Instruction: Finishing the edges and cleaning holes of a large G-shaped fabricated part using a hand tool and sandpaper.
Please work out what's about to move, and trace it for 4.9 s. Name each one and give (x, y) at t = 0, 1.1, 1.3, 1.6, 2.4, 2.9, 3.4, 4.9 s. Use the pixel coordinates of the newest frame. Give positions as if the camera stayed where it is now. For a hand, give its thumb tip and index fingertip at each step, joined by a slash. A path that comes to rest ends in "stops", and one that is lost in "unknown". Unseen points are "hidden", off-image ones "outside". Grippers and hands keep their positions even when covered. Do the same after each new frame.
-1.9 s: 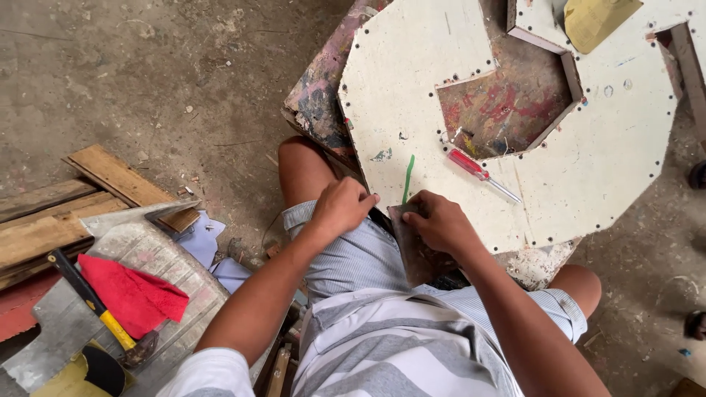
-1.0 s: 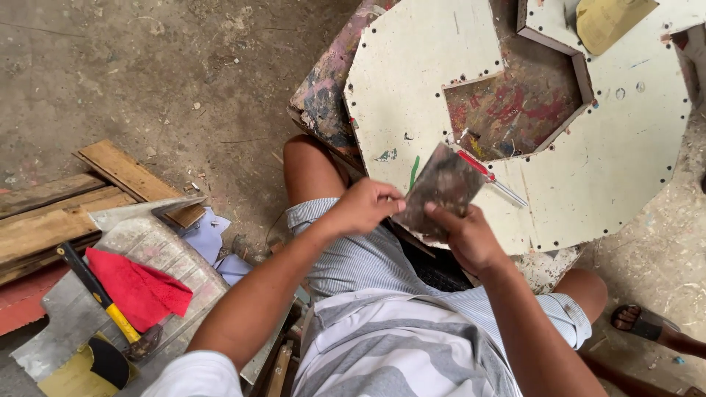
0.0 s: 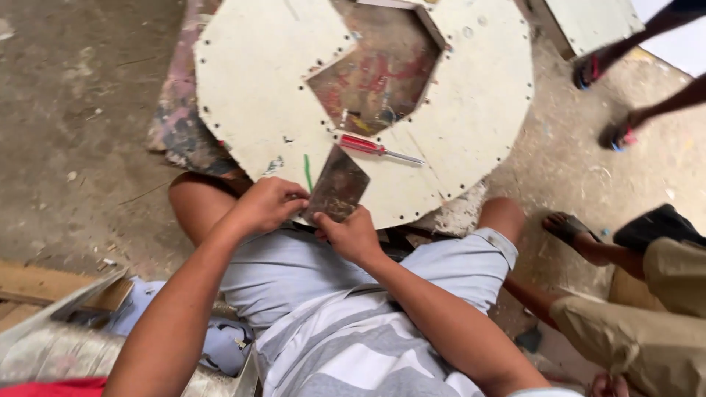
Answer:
rectangular metal scraper plate: (336, 189) (305, 175) (286, 183) (269, 214) (342, 253) (349, 238) (343, 239) (322, 259)
left hand: (309, 205)/(313, 202) (233, 156)/(200, 127) (236, 158)/(208, 130) (237, 159)/(210, 132) (325, 244)/(324, 263) (308, 235)/(315, 233) (265, 221)/(270, 215) (265, 187)/(260, 188)
right hand: (317, 214)/(319, 227) (307, 202)/(317, 215) (301, 198)/(313, 207) (290, 207)/(292, 206) (328, 233)/(334, 247) (325, 222)/(330, 224) (321, 222)/(324, 225) (315, 232)/(317, 235)

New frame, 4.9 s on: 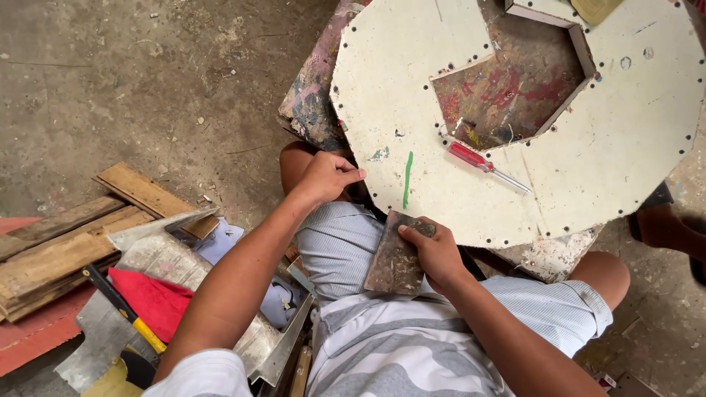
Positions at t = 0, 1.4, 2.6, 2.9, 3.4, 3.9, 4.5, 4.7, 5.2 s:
rectangular metal scraper plate: (398, 255) (482, 184) (369, 174) (357, 187) (360, 191) (443, 241) (426, 236) (421, 242) (405, 248)
left hand: (366, 173)/(360, 172) (382, 209)/(366, 211) (376, 198)/(366, 202) (372, 204)/(368, 207) (371, 208)/(369, 213) (410, 230)/(409, 236) (371, 179)/(359, 179) stops
right hand: (399, 227)/(399, 231) (491, 181)/(487, 177) (393, 202)/(408, 184) (390, 198)/(396, 187) (393, 202)/(396, 189) (433, 217)/(427, 205) (415, 219)/(420, 206) (414, 221)/(421, 211) (406, 228)/(417, 225)

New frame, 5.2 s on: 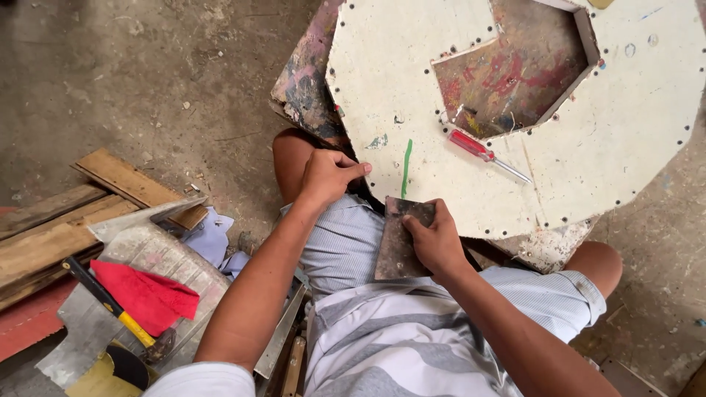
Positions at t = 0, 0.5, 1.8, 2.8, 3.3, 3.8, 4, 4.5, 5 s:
rectangular metal scraper plate: (403, 239) (438, 228) (444, 186) (434, 200) (428, 181) (391, 161) (365, 170) (415, 174) (420, 165)
left hand: (371, 165)/(360, 166) (377, 169)/(358, 183) (417, 196)/(413, 194) (344, 129)/(330, 132) (346, 127)/(344, 125) (344, 128)/(344, 127) (345, 127)/(344, 127) (382, 165)/(391, 144) (372, 154)/(369, 168)
right hand: (405, 219)/(415, 216) (444, 212)/(444, 208) (413, 202)/(419, 205) (408, 212)/(396, 222) (407, 197)/(403, 215) (402, 176)/(405, 184) (388, 180)/(391, 179) (425, 195)/(445, 196) (401, 181)/(396, 153)

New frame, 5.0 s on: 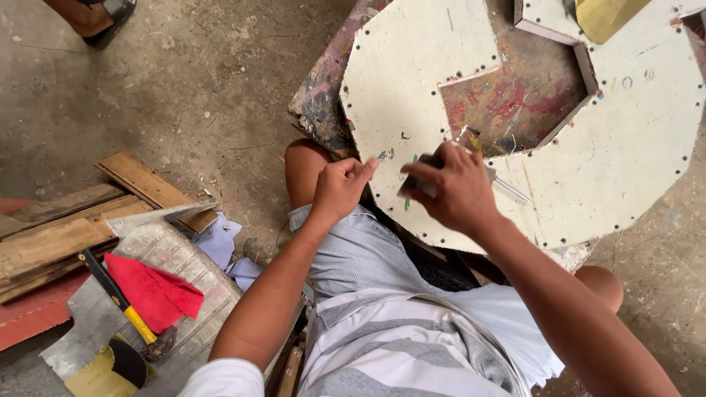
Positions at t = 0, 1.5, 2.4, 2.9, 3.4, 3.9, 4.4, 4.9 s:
rectangular metal scraper plate: (424, 176) (446, 235) (401, 161) (381, 166) (362, 175) (361, 179) (362, 179) (434, 162)
left hand: (379, 165)/(375, 178) (385, 185)/(366, 198) (406, 168)/(390, 184) (379, 190)/(368, 193) (366, 193)/(359, 186) (366, 193)/(359, 192) (365, 195)/(359, 197) (381, 195)/(368, 188)
right hand: (404, 191)/(401, 164) (413, 202)/(426, 196) (417, 183)/(429, 150) (395, 197)/(408, 171) (390, 197)/(394, 174) (390, 199)/(393, 179) (391, 198)/(390, 178) (451, 199)/(451, 177)

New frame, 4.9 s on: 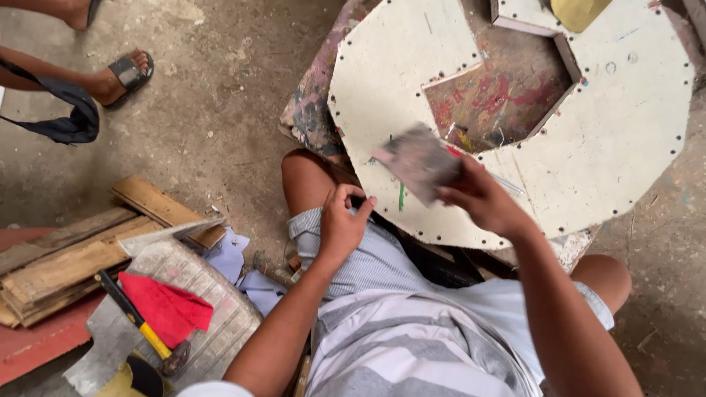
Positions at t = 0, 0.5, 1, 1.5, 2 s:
rectangular metal scraper plate: (418, 163) (514, 234) stops
left hand: (373, 200)/(360, 194) (373, 194)/(357, 184) (366, 149)/(363, 145) (375, 164)/(379, 145) (375, 175)/(388, 148)
right hand: (442, 199)/(440, 177) (549, 251)/(548, 236) (550, 216)/(551, 208) (388, 201)/(383, 188) (397, 203)/(397, 196)

